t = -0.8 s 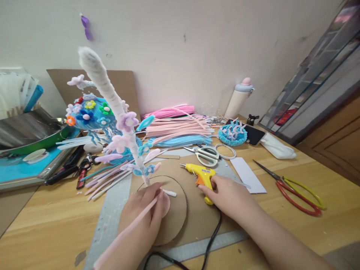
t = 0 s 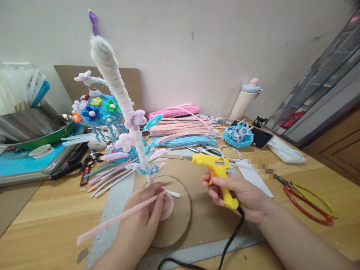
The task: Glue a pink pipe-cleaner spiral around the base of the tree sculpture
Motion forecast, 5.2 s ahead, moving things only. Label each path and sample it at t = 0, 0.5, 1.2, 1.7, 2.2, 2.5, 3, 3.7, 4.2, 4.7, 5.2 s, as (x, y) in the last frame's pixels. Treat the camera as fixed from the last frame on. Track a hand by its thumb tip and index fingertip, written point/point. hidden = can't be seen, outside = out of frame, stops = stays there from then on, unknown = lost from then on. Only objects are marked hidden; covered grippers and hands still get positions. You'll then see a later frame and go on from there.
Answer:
yellow hot glue gun: (217, 167) (196, 184) (194, 185) (193, 185) (193, 186) (195, 185) (197, 187) (198, 190) (203, 194) (200, 197) (202, 201)
pink pipe cleaner with spiral end: (126, 214) (129, 219) (125, 218) (123, 220) (123, 223) (122, 222) stops
right hand: (211, 179)/(205, 179) (191, 182)/(191, 199) (188, 187)/(190, 201) (187, 188)/(188, 200) (188, 191)/(195, 204) (189, 191)/(198, 205) (193, 192)/(199, 207) (193, 197)/(201, 211) (197, 201)/(195, 204) (195, 205)/(188, 203) (196, 208)/(190, 205)

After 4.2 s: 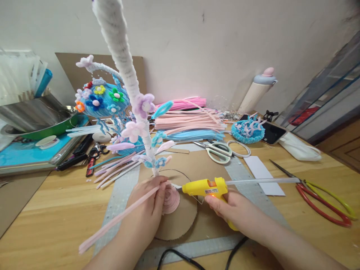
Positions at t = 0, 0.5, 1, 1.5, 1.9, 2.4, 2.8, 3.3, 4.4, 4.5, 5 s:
yellow hot glue gun: (210, 188) (208, 192) (210, 195) (215, 203) (216, 210) (218, 171) (213, 171) stops
pink pipe cleaner with spiral end: (127, 212) (127, 211) (126, 212) (126, 213) (126, 212) (127, 215) (187, 227) (207, 209) (205, 217) stops
left hand: (164, 186)/(167, 180) (164, 186)/(167, 180) (164, 186)/(168, 180) (163, 186)/(168, 181) (163, 186)/(168, 181) (165, 188)/(170, 183) (169, 196)/(170, 181) (163, 190)/(170, 179) (161, 191)/(170, 177) (163, 192)/(174, 177) (160, 191)/(170, 175)
right hand: (204, 195)/(201, 198) (202, 199)/(194, 197) (203, 203)/(196, 199) (209, 211)/(202, 209) (210, 221)/(203, 221) (219, 177)/(218, 185) (182, 212)/(164, 206) (181, 186)/(172, 188) (187, 192)/(174, 194) stops

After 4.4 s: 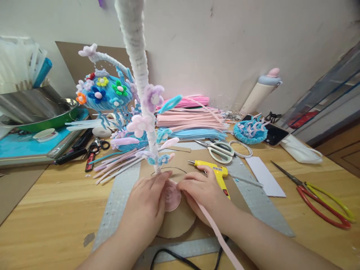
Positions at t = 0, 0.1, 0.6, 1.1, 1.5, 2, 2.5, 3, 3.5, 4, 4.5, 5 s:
left hand: (163, 189)/(172, 174) (165, 189)/(176, 175) (162, 189)/(172, 172) (167, 190)/(176, 183) (166, 190)/(177, 181) (165, 189)/(172, 176) (167, 191)/(159, 202) (167, 184)/(174, 185) (164, 190)/(171, 183) (166, 192)/(173, 182) (168, 192)/(174, 187) (166, 191)/(167, 193)
right hand: (189, 190)/(176, 192) (189, 191)/(176, 193) (189, 191)/(176, 193) (185, 190)/(180, 192) (185, 192)/(180, 194) stops

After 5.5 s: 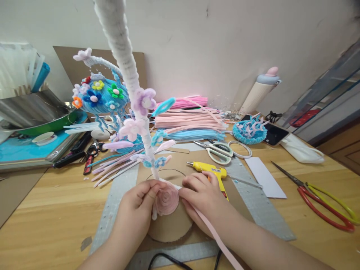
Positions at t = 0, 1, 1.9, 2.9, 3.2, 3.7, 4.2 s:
pink pipe cleaner with spiral end: (205, 220) (203, 218) (206, 218) (195, 219) (185, 220) (205, 214) (212, 210)
left hand: (158, 185)/(164, 186) (164, 197)/(170, 184) (162, 196)/(169, 182) (164, 199)/(177, 192) (163, 200)/(177, 192) stops
right hand: (183, 197)/(178, 198) (183, 197)/(179, 200) (183, 198)/(179, 201) (187, 219)/(182, 209) (188, 211)/(188, 219) (193, 199)/(186, 207) (187, 196)/(190, 202)

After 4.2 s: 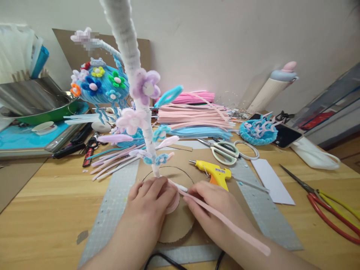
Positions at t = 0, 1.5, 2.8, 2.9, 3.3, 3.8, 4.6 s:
pink pipe cleaner with spiral end: (214, 212) (190, 220) (179, 226) (179, 226) (179, 225) (180, 225) (178, 249)
left hand: (161, 198)/(177, 191) (162, 199)/(178, 192) (164, 196)/(173, 187) (166, 195)/(167, 200) (166, 199)/(184, 191) (170, 196)/(169, 203) (160, 202)/(171, 188)
right hand: (188, 196)/(191, 202) (192, 209)/(187, 216) (185, 216)/(179, 222) (184, 218)/(178, 223) (188, 222)/(183, 231) (187, 224)/(183, 230) (190, 232)/(188, 240)

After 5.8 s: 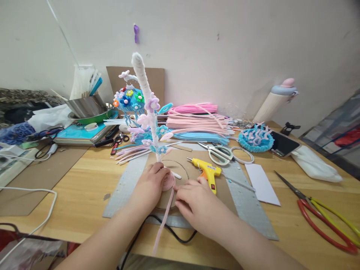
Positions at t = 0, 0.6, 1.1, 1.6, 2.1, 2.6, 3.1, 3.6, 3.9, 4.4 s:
pink pipe cleaner with spiral end: (167, 211) (167, 211) (167, 211) (167, 210) (167, 210) (167, 210) (167, 206) stops
left hand: (166, 175)/(171, 173) (166, 176)/(171, 172) (160, 174)/(161, 170) (155, 164)/(154, 170) (152, 164)/(149, 166) (135, 166)/(132, 159) (125, 162)/(119, 160) (129, 166)/(124, 171) (137, 166)/(139, 168) (168, 171)/(173, 172)

